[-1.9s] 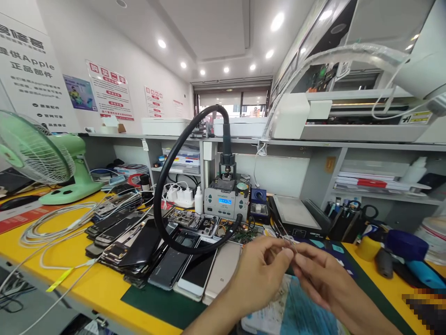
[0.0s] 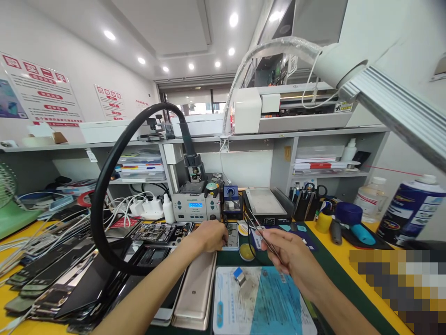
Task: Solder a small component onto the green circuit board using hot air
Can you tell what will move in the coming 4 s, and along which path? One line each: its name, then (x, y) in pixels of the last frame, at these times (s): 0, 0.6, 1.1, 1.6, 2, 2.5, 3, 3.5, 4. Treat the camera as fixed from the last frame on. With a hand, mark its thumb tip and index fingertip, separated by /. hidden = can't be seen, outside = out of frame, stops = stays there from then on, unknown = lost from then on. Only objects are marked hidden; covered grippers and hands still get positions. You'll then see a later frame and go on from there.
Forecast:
metal tweezers: (265, 239) (267, 238) (261, 227) (261, 237) (258, 242) (266, 240) (258, 243) (252, 253) (253, 257)
small dark circuit board: hidden hidden (231, 233) (242, 246) (243, 252) (245, 259) (239, 250) (223, 241) (223, 243)
left hand: (227, 244)/(226, 237) (230, 229)/(227, 227) (233, 229)/(228, 231) (239, 243)/(237, 245) (235, 258)/(241, 256) (233, 265)/(242, 254) (234, 241)/(235, 255) (218, 233)/(222, 243) (219, 235)/(221, 245)
right hand: (263, 228)/(263, 245) (265, 227)/(264, 241) (260, 233)/(258, 242) (248, 244)/(253, 259) (248, 249)/(245, 257) (252, 246)/(250, 255) (246, 248)/(248, 266) (245, 255)/(248, 270) (243, 260)/(245, 271)

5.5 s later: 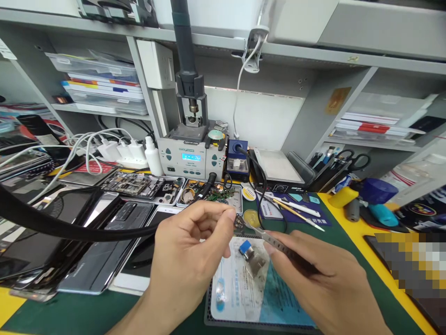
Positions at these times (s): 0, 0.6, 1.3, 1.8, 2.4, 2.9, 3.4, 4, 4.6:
metal tweezers: (280, 248) (282, 246) (290, 241) (287, 233) (282, 232) (284, 233) (289, 234) (288, 238) (287, 242)
small dark circuit board: (238, 224) (242, 218) (241, 215) (243, 216) (246, 216) (246, 218) (248, 217) (239, 211) (245, 219)
left hand: (235, 214)/(237, 221) (242, 213)/(241, 221) (238, 210)/(235, 214) (242, 209)/(238, 215) (240, 214)/(240, 213) (241, 219)/(247, 217) (238, 217)/(245, 213) (234, 207)/(232, 208) (240, 212)/(238, 211)
right hand: (271, 248)/(261, 238) (274, 242)/(264, 234) (278, 238)/(269, 244) (280, 236)/(271, 220) (279, 238)/(275, 224) (281, 238)/(275, 224) (282, 234)/(275, 226) (291, 227)/(296, 272) (286, 228)/(269, 257)

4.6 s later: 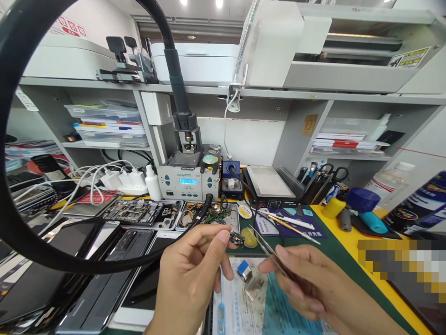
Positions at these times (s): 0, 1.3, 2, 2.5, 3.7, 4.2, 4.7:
metal tweezers: (275, 258) (261, 249) (269, 236) (210, 164) hidden hidden hidden
small dark circuit board: (236, 239) (233, 238) (229, 231) hidden hidden hidden hidden
left hand: (230, 232)/(230, 232) (229, 230)/(230, 229) (224, 226)/(226, 227) (225, 239)/(232, 242) (222, 240)/(230, 239) stops
right hand: (272, 244)/(261, 274) (264, 248)/(283, 286) (273, 241)/(287, 274) (216, 173)/(217, 172) (194, 149)/(198, 142) stops

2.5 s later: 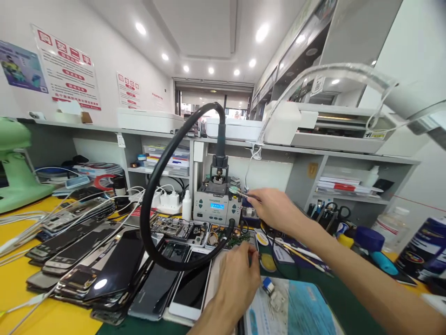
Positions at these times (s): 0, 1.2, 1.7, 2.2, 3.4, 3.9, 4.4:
right hand: (249, 201)/(247, 200) (225, 181)/(227, 176) stops

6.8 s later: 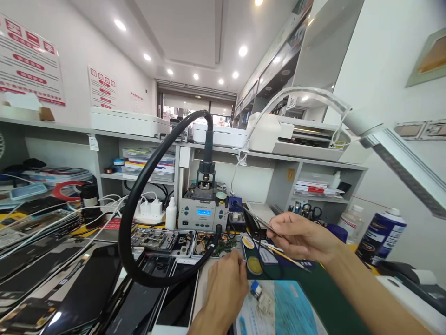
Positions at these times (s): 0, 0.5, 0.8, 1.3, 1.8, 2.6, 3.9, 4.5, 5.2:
metal tweezers: (263, 224) (278, 234) (295, 237) (306, 240) (311, 233) (304, 240) stops
round white and yellow tin lid: (248, 242) (248, 242) (248, 242) (248, 242) (248, 242) hidden (257, 260) hidden hidden
left hand: (239, 265)/(242, 266) (238, 264)/(240, 266) (231, 257)/(234, 261) (232, 259)/(233, 266) (245, 242)/(241, 248) (256, 245)/(253, 238) (267, 273)/(264, 263) (258, 272)/(253, 268) (253, 256)/(249, 249)
right hand: (271, 228)/(270, 241) (286, 235)/(286, 248) (298, 234)/(301, 249) (306, 236)/(307, 248) (312, 232)/(309, 241) (300, 234)/(304, 247) (298, 235)/(298, 244) stops

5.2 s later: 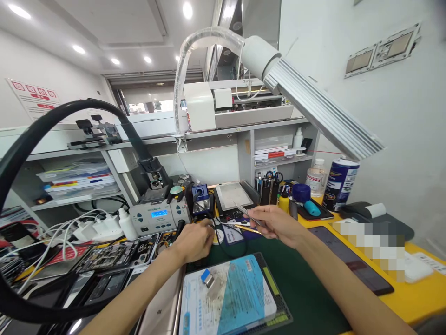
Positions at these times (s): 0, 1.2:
metal tweezers: (251, 216) (238, 220)
left hand: (214, 242)/(212, 235) (164, 263)/(165, 262)
right hand: (246, 210)/(248, 219) (235, 227)/(235, 234)

